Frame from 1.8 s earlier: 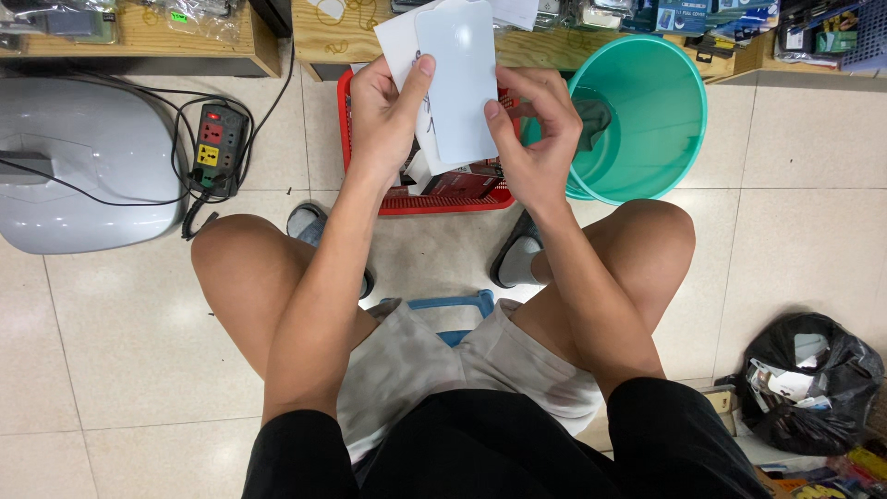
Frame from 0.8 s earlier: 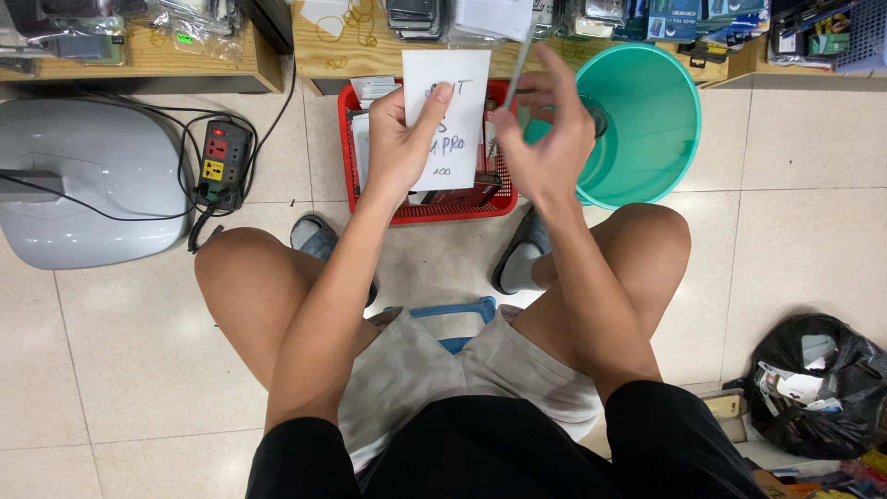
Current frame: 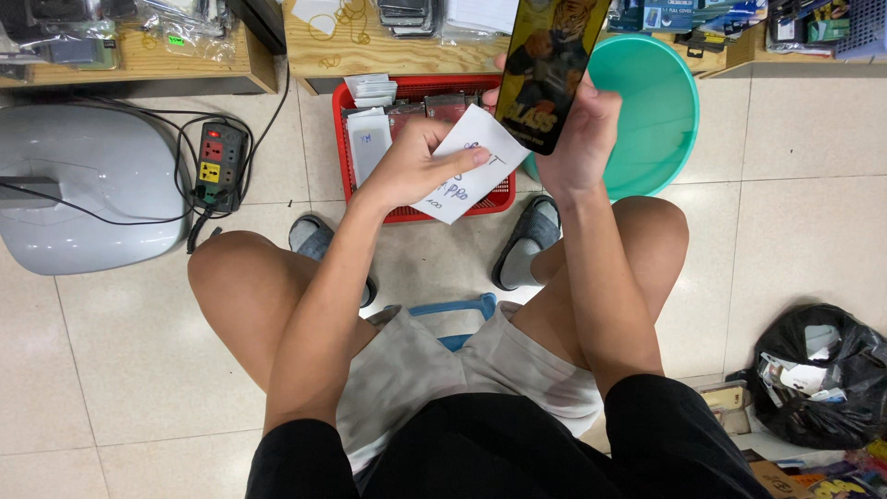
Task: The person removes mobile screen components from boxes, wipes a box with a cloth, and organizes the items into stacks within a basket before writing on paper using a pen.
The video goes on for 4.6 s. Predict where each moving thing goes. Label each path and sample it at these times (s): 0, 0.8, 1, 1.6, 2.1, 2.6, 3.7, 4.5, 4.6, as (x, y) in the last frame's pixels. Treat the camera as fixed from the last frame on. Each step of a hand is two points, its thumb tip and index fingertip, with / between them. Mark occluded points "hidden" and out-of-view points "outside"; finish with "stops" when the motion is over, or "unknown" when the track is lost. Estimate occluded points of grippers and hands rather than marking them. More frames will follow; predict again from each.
white paper sleeve marked XS 11 PRO 100: (466, 166) (461, 158) (455, 148) (462, 68) (455, 128) (441, 109) stops
screen protector with yellow tiger print: (550, 67) (490, 99) hidden hidden hidden hidden hidden hidden hidden
white paper sleeve marked XM: (369, 144) (369, 144) (369, 144) (369, 144) (369, 144) (369, 144) (399, 81) (443, 110) (447, 112)
left hand: (484, 155)/(470, 169) (475, 132)/(473, 147) (462, 117)/(471, 122) (346, 57)/(330, 29) (344, 68)/(352, 55) (411, 101)/(426, 108) (377, 80)/(336, 51) (435, 88)/(441, 105) (442, 92)/(446, 107)
right hand: (583, 88)/(530, 48) (550, 81)/(501, 78) (530, 80)/(494, 61) (474, 89)/(471, 90) (468, 137)/(470, 134) (427, 127)/(432, 122) (403, 92)/(427, 60) (446, 171)/(449, 188) (447, 165)/(450, 184)

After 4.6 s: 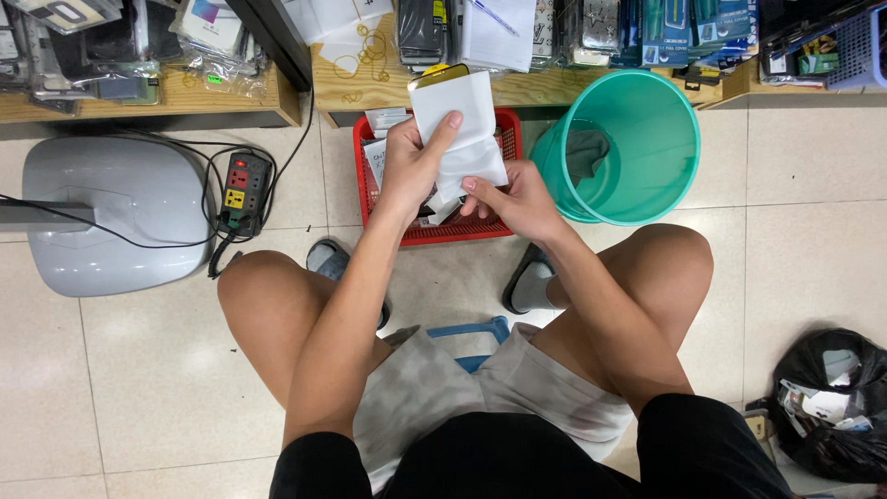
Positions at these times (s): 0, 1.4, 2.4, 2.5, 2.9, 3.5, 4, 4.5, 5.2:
white paper sleeve marked XM: (460, 136) (480, 206) (432, 144) (436, 148) (445, 155) (449, 151) (428, 141) stops
screen protector with yellow tiger print: (441, 75) (516, 109) (482, 140) (483, 142) (488, 151) (492, 151) (479, 135) (469, 130) (466, 135)
left hand: (457, 116)/(461, 129) (491, 177)/(495, 181) (457, 113)/(452, 138) (460, 118)/(457, 140) (470, 137)/(461, 155) (475, 143)/(470, 148) (455, 112)/(450, 138) (426, 101)/(423, 138) (426, 102)/(426, 137)
right hand: (461, 183)/(464, 200) (534, 141)/(500, 93) (510, 123)/(455, 126) (506, 125)/(459, 130) (504, 130)/(467, 157) (508, 131)/(472, 164) (506, 122)/(444, 135) (494, 123)/(448, 119) (488, 129)/(449, 120)

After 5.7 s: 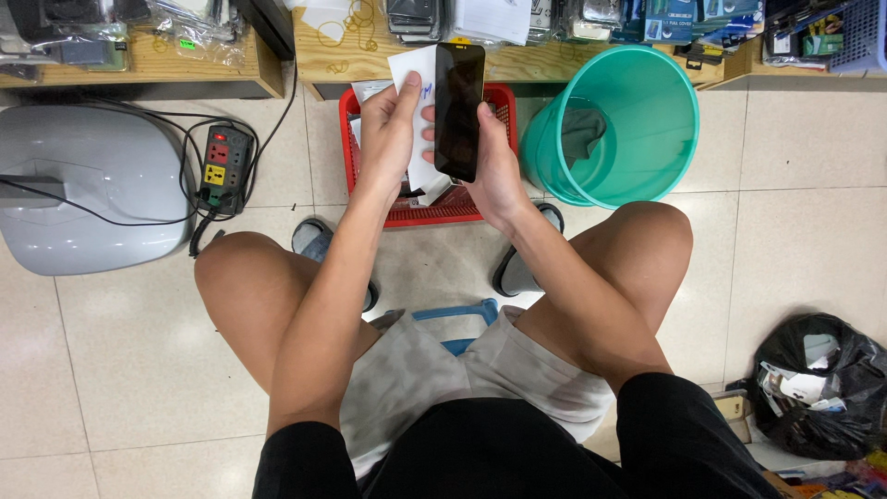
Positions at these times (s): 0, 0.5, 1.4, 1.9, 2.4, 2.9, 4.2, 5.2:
white paper sleeve marked XM: (417, 119) (428, 101) (408, 114) (408, 114) (414, 116) (443, 130) (468, 171) (462, 81)
screen protector with yellow tiger print: (459, 112) (469, 105) (446, 101) (448, 101) (451, 102) (538, 60) (506, 74) hidden
left hand: (418, 74)/(414, 111) (410, 73)/(419, 106) (421, 81)/(429, 88) (423, 82)/(431, 87) (430, 87)/(435, 95) (440, 95)/(443, 113) (481, 140)/(486, 146) (388, 69)/(369, 36)
right hand: (482, 106)/(439, 95) (490, 106)/(452, 95) (478, 103)/(477, 74) (478, 107)/(480, 79) (483, 108)/(481, 80) (521, 77)/(557, 21) (589, 63)/(558, 6) (485, 79)/(484, 91)

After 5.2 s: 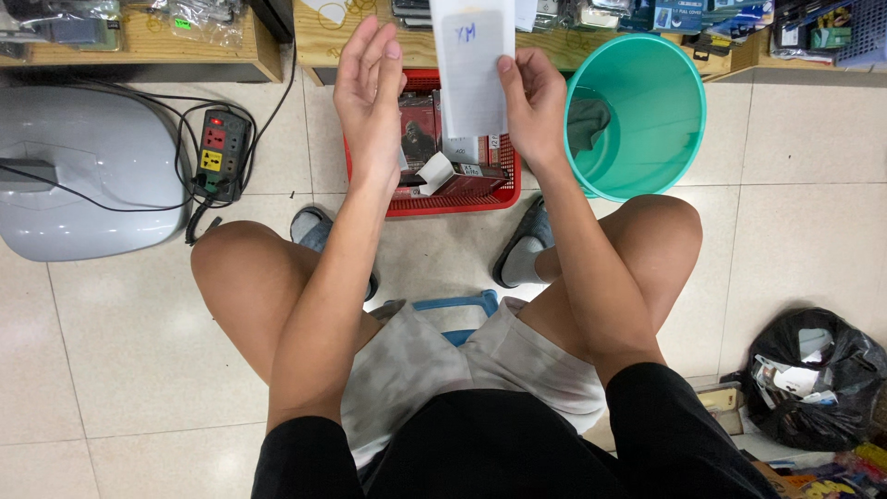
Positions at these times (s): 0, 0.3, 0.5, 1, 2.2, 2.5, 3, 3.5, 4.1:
white paper sleeve marked XM: (474, 67) (481, 108) (472, 115) hidden hidden hidden (467, 111) hidden hidden
white paper sleeve marked XS 11 PRO 80: (363, 126) (363, 126) (363, 126) (363, 126) (351, 135) (387, 87) (408, 101) (449, 117) (474, 152)
dark screen protector with white backing: hidden hidden hidden hidden hidden hidden (400, 11) (435, 25) (490, 76)
left hand: (401, 52)/(381, 17) (420, 70)/(417, 53) (431, 76)/(428, 60) (445, 89)/(444, 70) (429, 72)/(428, 51) (380, 62)/(347, 37) (399, 59)/(408, 75) (437, 78)/(447, 94) (474, 116)/(478, 109)
right hand: (499, 65)/(496, 78) (498, 106)/(497, 108) (494, 111)/(491, 111) (462, 125)/(467, 123) (388, 125)/(403, 129) (451, 79)/(455, 84) (450, 144)/(444, 136) (452, 152)/(452, 176) (540, 73)/(514, 61)

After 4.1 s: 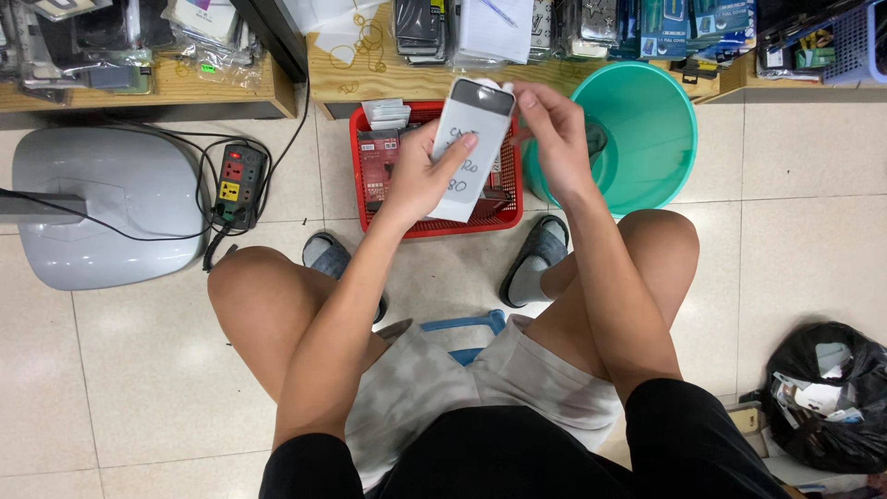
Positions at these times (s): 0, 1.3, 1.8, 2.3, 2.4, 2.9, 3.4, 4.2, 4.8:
white paper sleeve marked XS 11 PRO 80: (463, 158) (445, 134) (436, 108) (442, 112) (443, 114) (437, 130) (435, 132) (415, 112) (422, 105)
dark screen protector with white backing: (481, 98) (572, 61) (474, 120) (475, 124) (475, 124) (482, 130) (484, 131) (471, 118) (469, 114)
left hand: (468, 134)/(472, 128) (436, 114)/(445, 124) (446, 102)/(439, 133) (453, 110)/(453, 134) (456, 113)/(454, 134) (468, 121)/(471, 124) (473, 126)/(482, 115) (448, 102)/(446, 122) (421, 86)/(432, 115)
right hand: (526, 93)/(503, 84) (613, 66)/(549, 34) (508, 108)/(448, 109) (500, 110)/(452, 111) (499, 109)/(451, 111) (498, 112)/(461, 129) (502, 113)/(457, 126) (498, 109)/(443, 116) (496, 112)/(443, 114)

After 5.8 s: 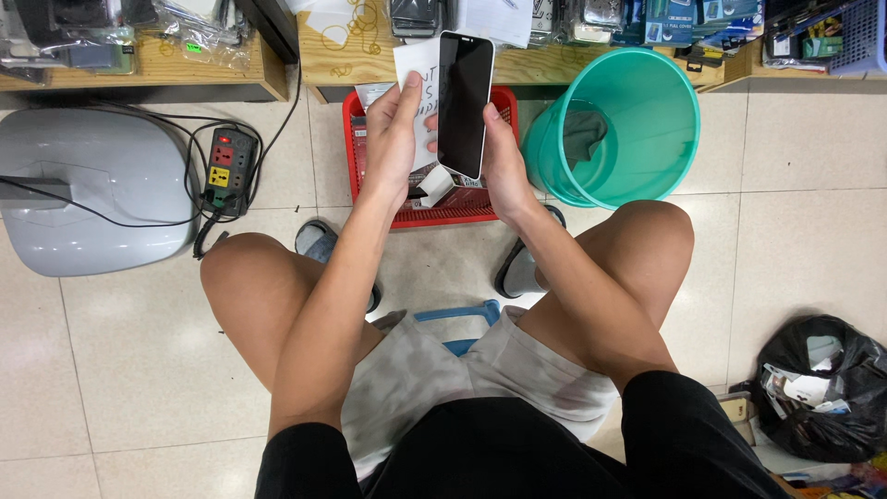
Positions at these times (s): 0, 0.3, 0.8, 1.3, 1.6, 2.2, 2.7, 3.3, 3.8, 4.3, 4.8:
white paper sleeve marked XS 11 PRO 80: (420, 103) (426, 84) (406, 103) (402, 101) (401, 102) (437, 135) (468, 151) (470, 156) (478, 179) (468, 166) (462, 151)
dark screen protector with white backing: (464, 105) (455, 101) (443, 102) (442, 99) (443, 98) (476, 101) (580, 62) (575, 65) (533, 74) (506, 83) hidden
left hand: (417, 76)/(426, 103) (412, 79)/(440, 77) (417, 83)/(424, 69) (417, 79)/(423, 71) (418, 80)/(424, 73) (456, 103)/(450, 95) (479, 132)/(479, 143) (487, 144)/(479, 157) (499, 163)/(498, 171) (487, 141)/(480, 156) (476, 127)/(475, 131)
right hand: (487, 107)/(443, 100) (456, 121)/(460, 85) (474, 110)/(473, 82) (475, 111)/(475, 83) (474, 114)/(476, 87) (466, 133)/(496, 70) (634, 54)/(564, 21) (639, 49)/(550, 34) (579, 68)/(498, 53) (589, 67)/(545, 29) (519, 93)/(480, 102)

